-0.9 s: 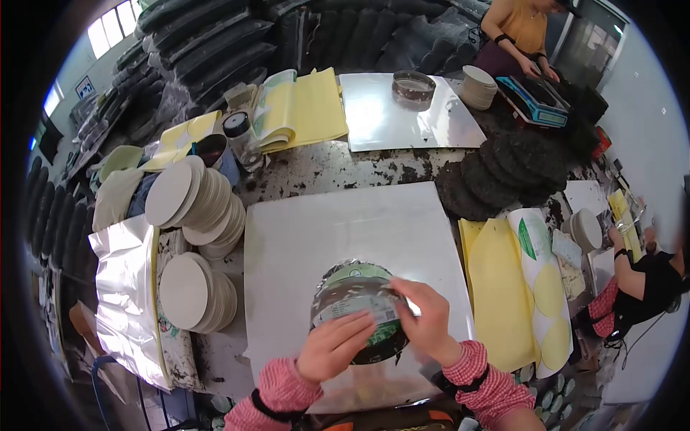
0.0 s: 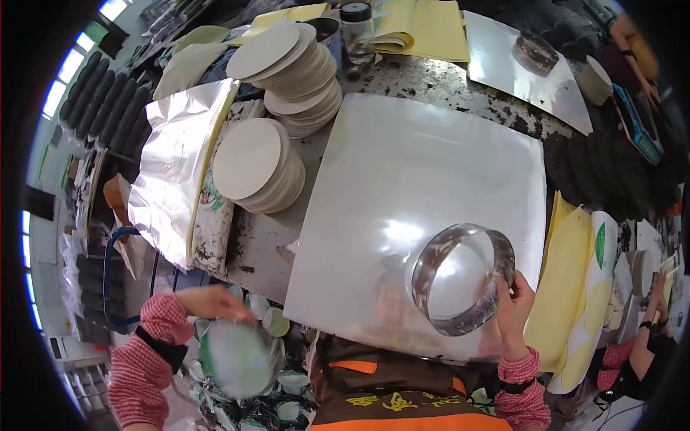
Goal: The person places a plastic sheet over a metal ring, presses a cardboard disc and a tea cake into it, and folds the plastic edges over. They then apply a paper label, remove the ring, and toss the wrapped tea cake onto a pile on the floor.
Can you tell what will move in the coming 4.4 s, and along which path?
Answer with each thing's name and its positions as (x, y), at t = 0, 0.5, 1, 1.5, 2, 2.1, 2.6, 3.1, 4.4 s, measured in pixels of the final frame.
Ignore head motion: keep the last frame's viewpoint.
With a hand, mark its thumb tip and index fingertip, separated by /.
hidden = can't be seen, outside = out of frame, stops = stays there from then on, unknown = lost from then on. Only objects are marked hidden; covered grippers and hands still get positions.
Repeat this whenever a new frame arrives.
metal ring: (464, 279) (432, 274) (373, 328) (445, 215) (445, 215) (445, 215) (445, 215) (445, 215) hidden
cardboard disc: (247, 158) (247, 158) (247, 158) (247, 158) (250, 157) (251, 156) (450, 207) hidden hidden
dark unwrapped tea cake: (620, 167) (620, 167) (620, 167) (620, 167) (620, 167) (620, 167) (636, 166) (456, 198) (442, 209)
left hand: (238, 326)/(253, 320) (304, 303)/(302, 295) (307, 300)/(306, 294) (293, 256)/(301, 248) (263, 195)/(266, 165) (263, 195)/(267, 163) (451, 262)/(469, 217) (415, 215)/(424, 186) (423, 252)/(432, 232)
right hand: (500, 278)/(501, 267) (431, 326)/(450, 313) (411, 370)/(422, 352) (436, 312)/(452, 280) (628, 211)/(622, 213) (637, 197)/(629, 201) (644, 199)/(643, 198) (527, 229)/(522, 221) (454, 230)/(459, 214)

